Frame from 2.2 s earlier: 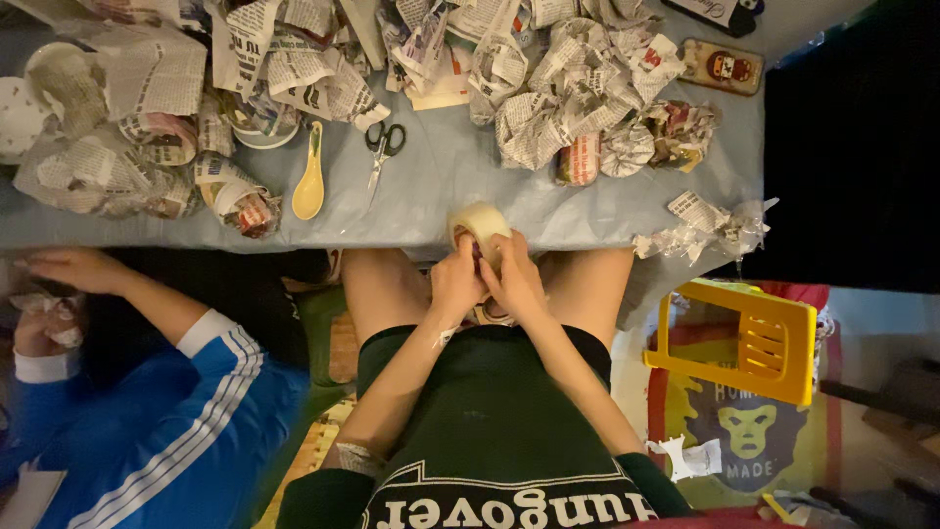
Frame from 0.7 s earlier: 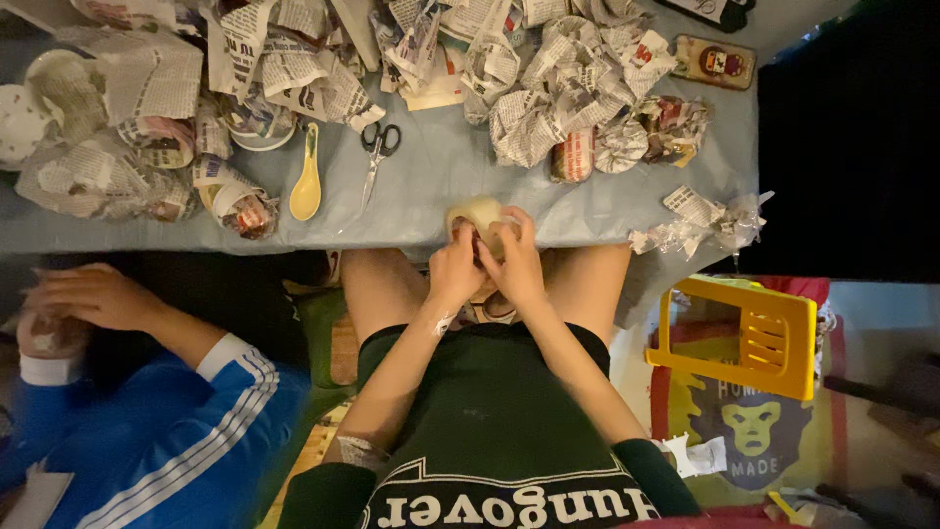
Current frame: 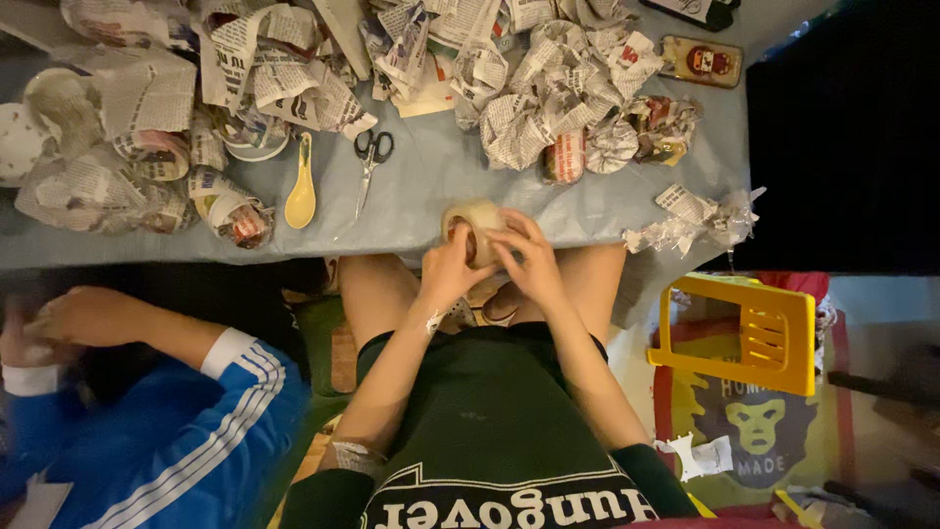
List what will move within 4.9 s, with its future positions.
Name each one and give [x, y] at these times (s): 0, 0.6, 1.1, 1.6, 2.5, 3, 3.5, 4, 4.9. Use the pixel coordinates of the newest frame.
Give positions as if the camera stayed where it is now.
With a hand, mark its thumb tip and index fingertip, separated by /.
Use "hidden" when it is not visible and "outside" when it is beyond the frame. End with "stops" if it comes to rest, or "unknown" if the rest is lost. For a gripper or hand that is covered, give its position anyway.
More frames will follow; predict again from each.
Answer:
roll of clear packing tape: [473, 229] [465, 231] [466, 228] [468, 226] [476, 225] [483, 217] [495, 216] [497, 216] [461, 226]
left hand: [494, 269]/[466, 233] [486, 265]/[452, 233] [485, 265]/[452, 228] [487, 267]/[464, 237] [479, 259]/[469, 236] [478, 238]/[468, 207] [482, 246]/[483, 207] [496, 237]/[481, 199] [466, 251]/[450, 209]
right hand: [494, 247]/[489, 232] [604, 219]/[608, 212] [644, 229]/[670, 207] [488, 254]/[483, 230] [496, 251]/[494, 242] [507, 228]/[511, 224] [512, 220]/[517, 206] [539, 228]/[538, 226] [552, 228]/[546, 229]

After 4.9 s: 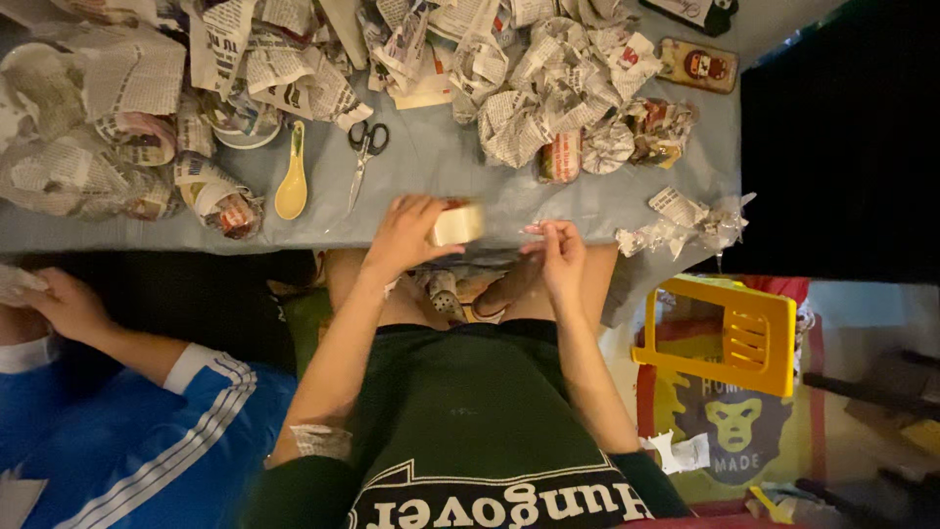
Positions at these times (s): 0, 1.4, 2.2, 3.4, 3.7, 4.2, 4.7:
roll of clear packing tape: [455, 222] [458, 202] [428, 234] [390, 185] stops
left hand: [459, 247]/[445, 204] [447, 202]/[439, 191] [434, 257]/[412, 219] [481, 218]/[477, 165] [512, 151]/[510, 127] [385, 101]/[379, 97] [359, 120]/[357, 116]
right hand: [546, 227]/[539, 227] [612, 283]/[606, 284] [620, 231]/[617, 230] [615, 194]/[610, 182] [532, 130]/[527, 115] [462, 90]/[463, 58] [401, 147]/[391, 141]

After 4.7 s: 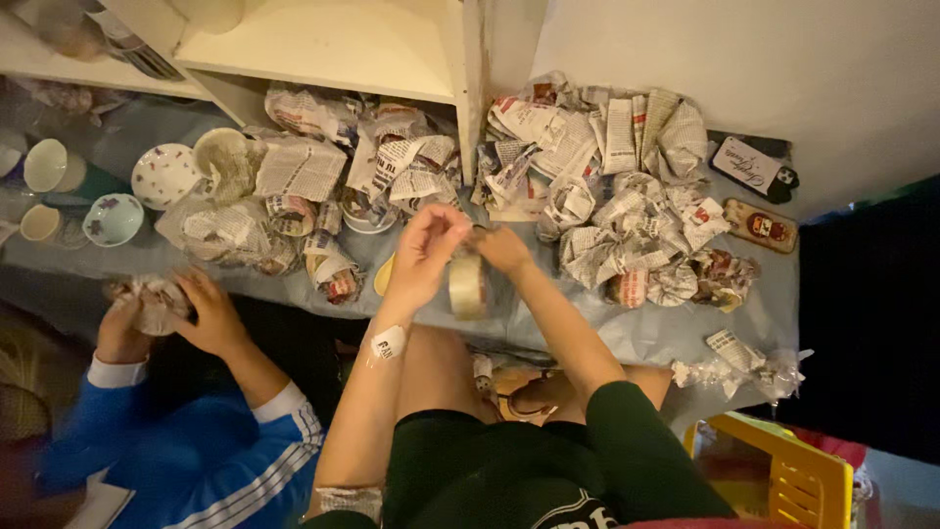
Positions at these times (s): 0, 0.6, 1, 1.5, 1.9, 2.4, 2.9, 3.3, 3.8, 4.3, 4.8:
roll of clear packing tape: [468, 287] [468, 287] [468, 287] [468, 287] [468, 287] [468, 287] [468, 287] [468, 287] [468, 287] [468, 287] [451, 232]
black-handled scissors: hidden [546, 282] [545, 276] [541, 263] [541, 279] [542, 285] [545, 314] [544, 320] [541, 321] [545, 332] [569, 313]
left hand: [461, 231]/[459, 226] [474, 217]/[469, 211] [477, 212]/[473, 205] [470, 199]/[465, 188] [407, 125]/[404, 124] [415, 81]/[415, 106] [416, 109]/[418, 105] [407, 87]/[403, 82] [413, 78]/[396, 84] [424, 86]/[446, 103] [461, 228]/[419, 192]
right hand: [473, 244]/[465, 237] [553, 288]/[561, 264] [566, 299]/[559, 237] [558, 274]/[550, 238] [561, 291]/[551, 259] [558, 306]/[551, 274] [559, 334]/[554, 304] [558, 337]/[553, 309] [557, 339]/[548, 310] [557, 349]/[550, 322] [560, 334]/[567, 312]

